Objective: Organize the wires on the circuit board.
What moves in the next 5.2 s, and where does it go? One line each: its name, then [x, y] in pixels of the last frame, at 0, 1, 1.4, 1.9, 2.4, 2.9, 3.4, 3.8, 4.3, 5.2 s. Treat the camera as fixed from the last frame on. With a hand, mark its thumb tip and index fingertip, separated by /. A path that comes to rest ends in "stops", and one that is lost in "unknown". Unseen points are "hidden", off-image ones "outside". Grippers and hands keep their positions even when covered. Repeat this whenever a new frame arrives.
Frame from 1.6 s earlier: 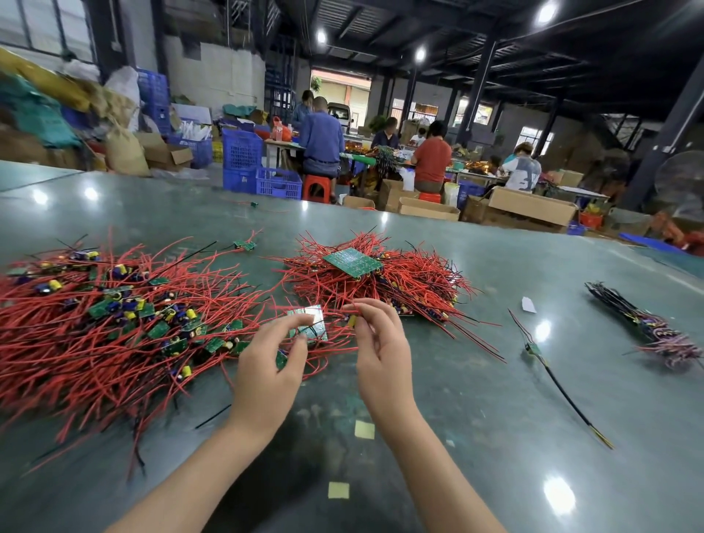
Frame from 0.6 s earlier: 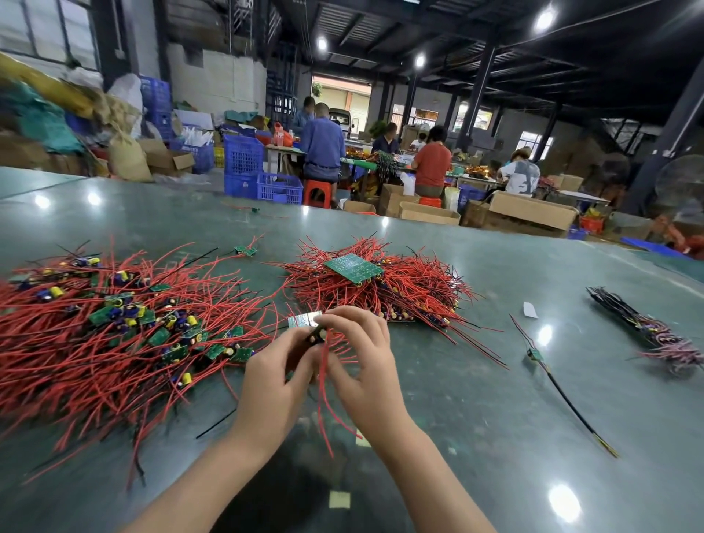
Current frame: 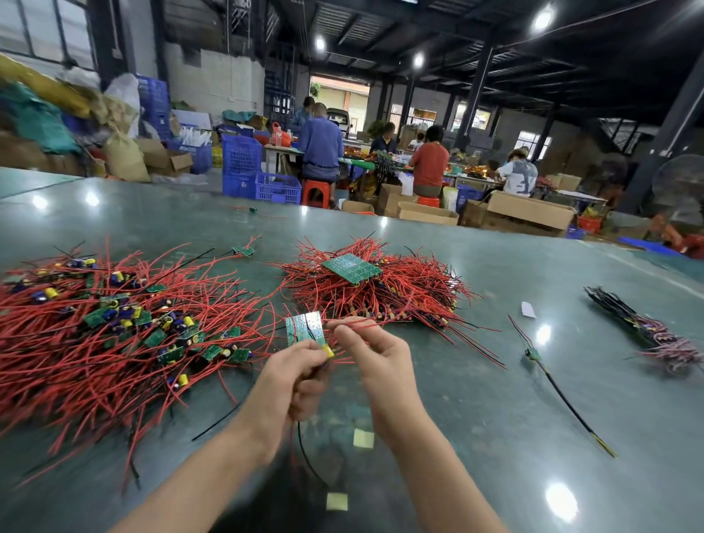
small circuit board with red and black wires: [324, 352] [320, 355] [322, 359] [311, 372] [297, 373] [290, 368] [287, 369] [288, 372] [285, 372] [279, 371]
left hand: [334, 363]/[325, 367] [332, 349]/[324, 374] [329, 358]/[334, 370] [322, 359]/[322, 386] [319, 354]/[309, 384] [323, 352]/[339, 344] [319, 351]/[316, 384] [316, 348]/[311, 389] [311, 349]/[304, 387] [305, 350]/[295, 380]
right hand: [330, 331]/[326, 327] [329, 335]/[315, 330] [333, 337]/[324, 326] [328, 338]/[323, 325] [330, 339]/[323, 335] [333, 339]/[328, 336] [344, 326]/[345, 321] [361, 318]/[364, 315] [371, 316]/[374, 314] [379, 313]/[380, 316]

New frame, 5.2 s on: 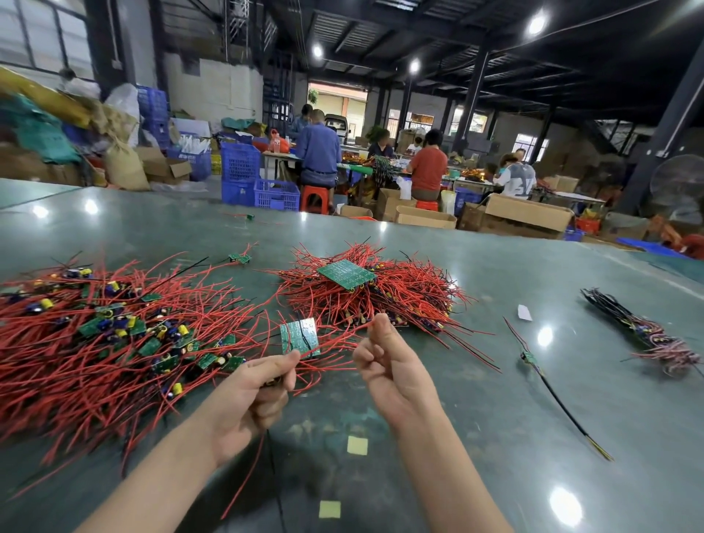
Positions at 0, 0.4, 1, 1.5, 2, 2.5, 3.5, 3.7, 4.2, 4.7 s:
small circuit board with red and black wires: [271, 380] [253, 367] [279, 336] [309, 354] [326, 367] [312, 379] [299, 385] [290, 382] stops
left hand: [297, 358]/[286, 388] [268, 332]/[272, 362] [277, 350]/[283, 324] [313, 381]/[315, 335] [321, 393]/[318, 368] [319, 383]/[327, 365] [312, 362]/[297, 378] [314, 368]/[298, 386] [320, 372]/[303, 390] [315, 370]/[292, 382]
right hand: [370, 320]/[371, 323] [418, 307]/[410, 307] [318, 344]/[312, 371] [319, 339]/[309, 348] [332, 344]/[325, 335] [316, 359]/[309, 352] [319, 349]/[319, 346] [342, 335]/[339, 333] [354, 331]/[349, 330] [356, 328]/[347, 327]

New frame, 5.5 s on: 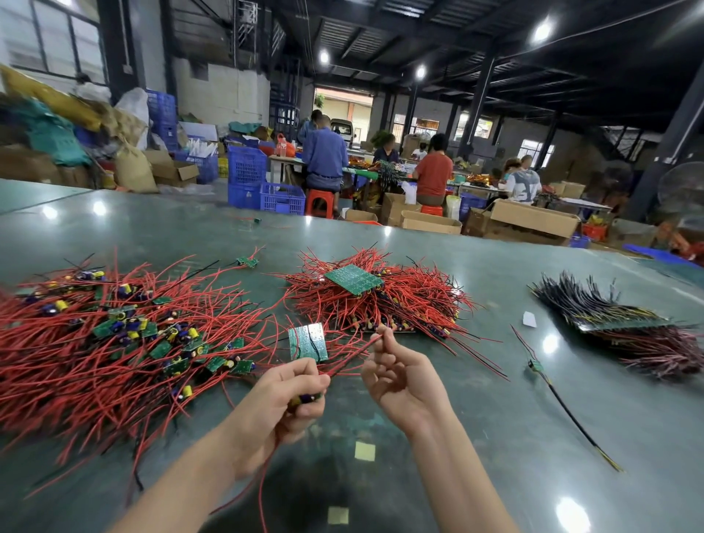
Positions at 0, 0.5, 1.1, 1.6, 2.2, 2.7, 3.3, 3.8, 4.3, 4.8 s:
small circuit board with red and black wires: [305, 399] [314, 401] [331, 363] [336, 357] [356, 345] [388, 332] [361, 346] [313, 349] hidden hidden
small circuit board with red and black wires: hidden hidden hidden hidden hidden hidden [286, 386] [286, 386] [286, 386] [302, 374]
small green circuit board with wires: hidden hidden hidden hidden hidden hidden [278, 380] [278, 380] [278, 380] [294, 372]
left hand: [330, 382]/[305, 390] [325, 370]/[335, 396] [324, 368]/[321, 397] [321, 376]/[325, 379] [311, 377]/[320, 402] [314, 380]/[310, 399] [264, 356]/[272, 360] [306, 373]/[304, 347] [257, 362]/[278, 327] [285, 402]/[301, 366]
right hand: [377, 330]/[374, 331] [382, 327]/[378, 330] [337, 342]/[321, 350] [334, 353]/[329, 347] [357, 340]/[347, 335] [389, 329]/[383, 320] [362, 343]/[358, 336] [319, 350]/[304, 353] [327, 356]/[310, 360] [318, 376]/[304, 379]

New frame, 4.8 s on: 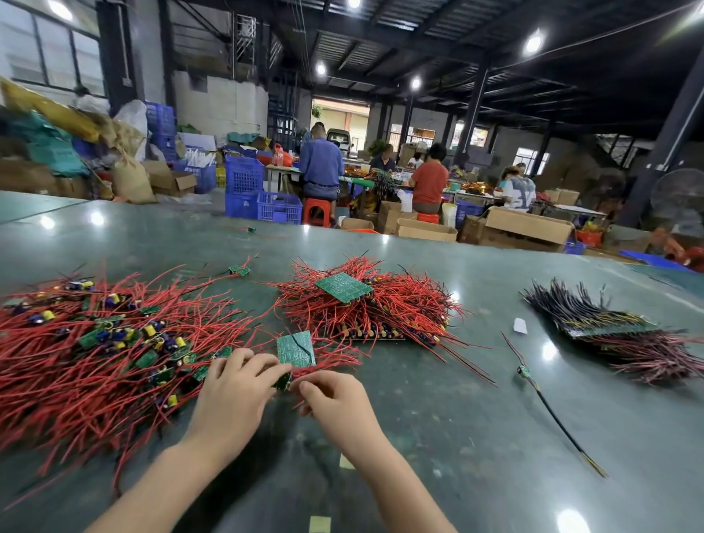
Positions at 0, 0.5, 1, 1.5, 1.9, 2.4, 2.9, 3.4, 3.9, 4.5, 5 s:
small circuit board with red and black wires: [286, 382] [308, 364] [306, 367] [302, 368] [304, 368] [306, 363] [360, 342] [318, 350] [305, 363] [303, 366] [295, 364]
small green circuit board with wires: [278, 380] [299, 367] [294, 368] [290, 371] [292, 371] [293, 368] [290, 371] [291, 386] [293, 403] stops
left hand: [270, 411]/[286, 374] [294, 381]/[301, 344] [295, 378]/[293, 359] [295, 383]/[295, 358] [298, 381]/[295, 359] [299, 377]/[295, 355] [297, 379]/[296, 361] [306, 366]/[322, 359] [299, 377]/[302, 355] [297, 372]/[303, 360] [275, 363]/[278, 357]
right hand: [303, 384]/[288, 387] [304, 366]/[304, 366] [306, 370]/[300, 362] [308, 366]/[307, 353] [311, 367]/[307, 361] [310, 370]/[308, 359] [359, 346]/[360, 333] [316, 357]/[311, 342] [301, 369]/[298, 347] [311, 364]/[303, 363] [310, 365]/[307, 356]

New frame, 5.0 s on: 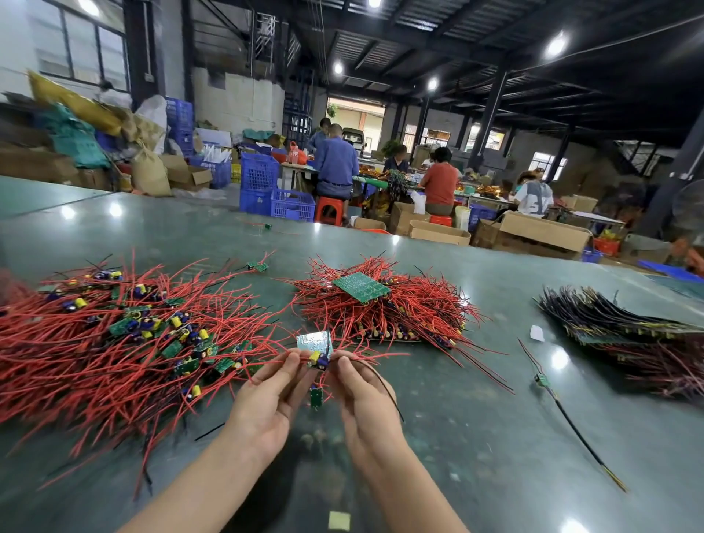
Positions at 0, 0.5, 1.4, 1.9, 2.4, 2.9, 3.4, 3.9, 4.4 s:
small circuit board with red and black wires: [319, 360] [370, 352] [324, 380] [320, 390] [308, 387] [305, 392] [310, 393] [307, 392] [308, 400]
left hand: [298, 359]/[302, 353] [310, 356]/[321, 341] [324, 379]/[334, 383] [322, 380]/[334, 398] [333, 373]/[317, 405] [332, 378]/[306, 405] [331, 374]/[325, 411] [325, 372]/[316, 400] [334, 385]/[306, 410]
right hand: [333, 363]/[331, 354] [373, 341]/[365, 337] [329, 370]/[320, 372] [331, 365]/[331, 371] [342, 361]/[339, 365] [359, 356]/[352, 369] [364, 350]/[359, 345] [384, 338]/[379, 338] [394, 348]/[388, 347]

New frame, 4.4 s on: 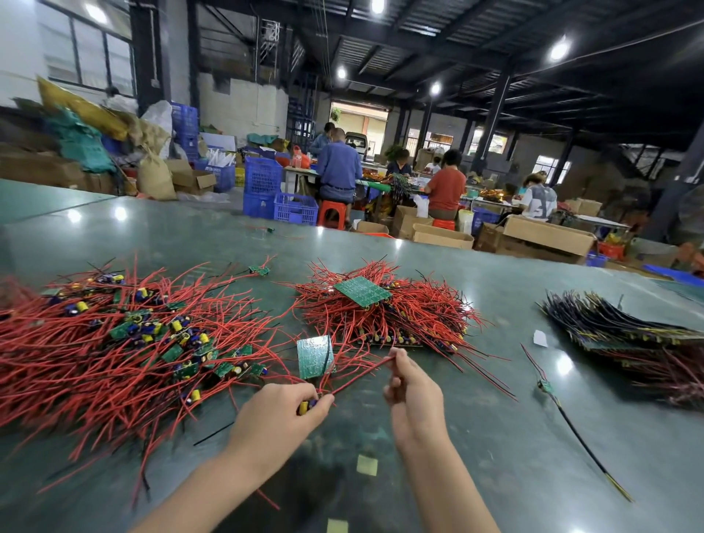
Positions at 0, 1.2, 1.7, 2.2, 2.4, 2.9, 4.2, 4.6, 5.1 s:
small circuit board with red and black wires: [307, 406] hidden [330, 377] [311, 384] [298, 384] [303, 395] [314, 392] [289, 384] [283, 380]
right hand: [393, 353]/[388, 352] [374, 347]/[343, 375] [336, 360]/[325, 366] [323, 375]/[321, 369] [328, 367]/[325, 363] [355, 353]/[359, 349] [403, 347]/[406, 344] [389, 348]/[386, 346] [354, 352]/[350, 351]

